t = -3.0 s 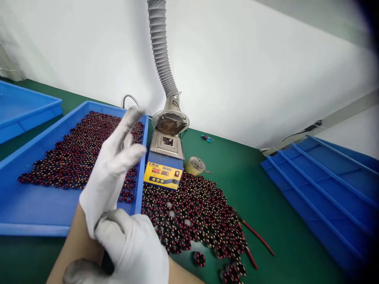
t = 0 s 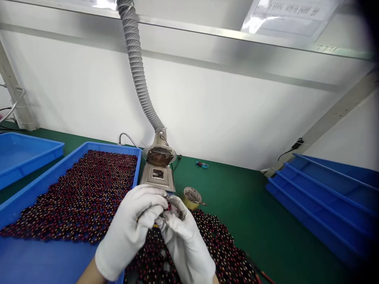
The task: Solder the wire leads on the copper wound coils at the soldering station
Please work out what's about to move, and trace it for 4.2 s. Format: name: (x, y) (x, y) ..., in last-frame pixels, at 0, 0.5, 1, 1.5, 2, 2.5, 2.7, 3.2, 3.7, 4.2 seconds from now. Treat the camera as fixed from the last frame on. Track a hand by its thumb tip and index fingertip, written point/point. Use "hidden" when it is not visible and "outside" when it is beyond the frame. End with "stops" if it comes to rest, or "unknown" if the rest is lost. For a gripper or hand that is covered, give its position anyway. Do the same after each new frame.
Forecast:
copper wound coil with metal ring: (168, 208) (166, 213) (159, 213) (164, 212) (163, 214) (166, 211) (161, 217) (164, 220) (163, 220) (165, 217)
left hand: (158, 206)/(169, 207) (159, 204)/(164, 205) (154, 200)/(158, 202) (166, 220)/(173, 203) (154, 215)/(160, 207) (157, 209)/(159, 191) (157, 200)/(160, 199) (152, 203)/(149, 200) (148, 195)/(146, 185) (146, 192)/(150, 183)
right hand: (168, 215)/(171, 198) (172, 212)/(169, 201) (166, 213)/(164, 198) (171, 209)/(169, 203) (169, 211)/(166, 203) (159, 218)/(170, 219) (160, 220)/(165, 231) (154, 225)/(169, 238) (154, 228)/(165, 239) (163, 225)/(163, 232)

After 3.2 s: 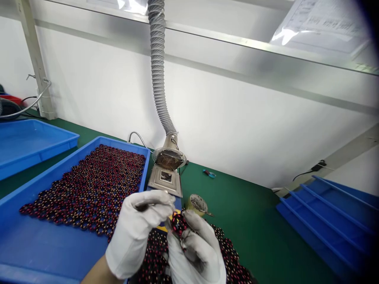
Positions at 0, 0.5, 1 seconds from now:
left hand: (172, 205)/(169, 201) (168, 196)/(165, 186) (165, 192)/(167, 184)
right hand: (167, 226)/(184, 241) (167, 229)/(180, 242) (175, 228)/(177, 234)

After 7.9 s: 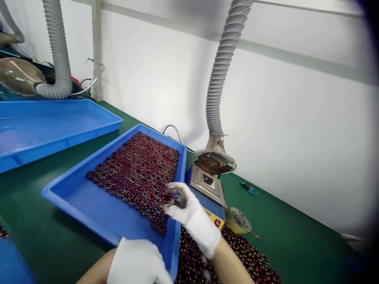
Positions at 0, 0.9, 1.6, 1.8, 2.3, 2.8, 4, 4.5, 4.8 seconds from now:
copper wound coil with metal ring: hidden hidden hidden hidden (317, 260) (290, 255) (282, 247) (276, 245) (276, 245)
left hand: outside (175, 256)/(174, 251) (184, 279)/outside (225, 267)/(226, 275) (293, 255)/(314, 230) (275, 245)/(303, 249) (264, 241)/(301, 239) (254, 217)/(267, 226) (262, 252)/(292, 238)
right hand: (162, 209)/(165, 195) (215, 217)/(204, 200) outside (364, 275)/(362, 253) (339, 274)/(313, 255) (299, 251)/(278, 229) (287, 251)/(266, 225) (293, 253)/(264, 228) (301, 256)/(271, 228)

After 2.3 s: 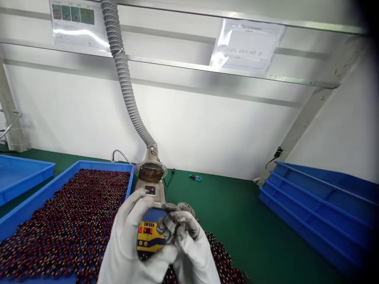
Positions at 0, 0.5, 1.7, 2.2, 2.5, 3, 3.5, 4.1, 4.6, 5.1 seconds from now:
copper wound coil with metal ring: (170, 225) (153, 233) (152, 229) (145, 230) (148, 229) (151, 227) (148, 238) (149, 241) (147, 224) (151, 235)
left hand: (158, 231)/(154, 205) (148, 230)/(154, 223) (144, 231)/(155, 215) (133, 214)/(138, 217) (146, 242)/(154, 217) (135, 217)/(137, 207) (126, 216)/(128, 222) (134, 227)/(134, 231) (129, 225)/(129, 229) (127, 211)/(131, 206)
right hand: (174, 228)/(173, 222) (159, 225)/(154, 214) (152, 231)/(151, 216) (149, 230)/(147, 219) (155, 230)/(150, 216) (157, 226)/(149, 215) (150, 234)/(147, 225) (158, 246)/(151, 221) (147, 232)/(157, 221) (147, 239)/(149, 249)

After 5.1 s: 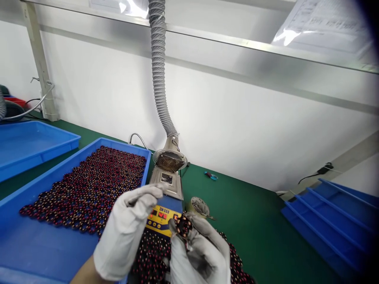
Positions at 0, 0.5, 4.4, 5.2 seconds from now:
copper wound coil with metal ring: (183, 226) (179, 228) (170, 177) (188, 180)
left hand: (167, 200)/(168, 195) (166, 221)/(170, 200) unknown
right hand: (177, 229)/(183, 241) (171, 228)/(178, 247) (178, 177)/(170, 175) (181, 179)/(181, 176)

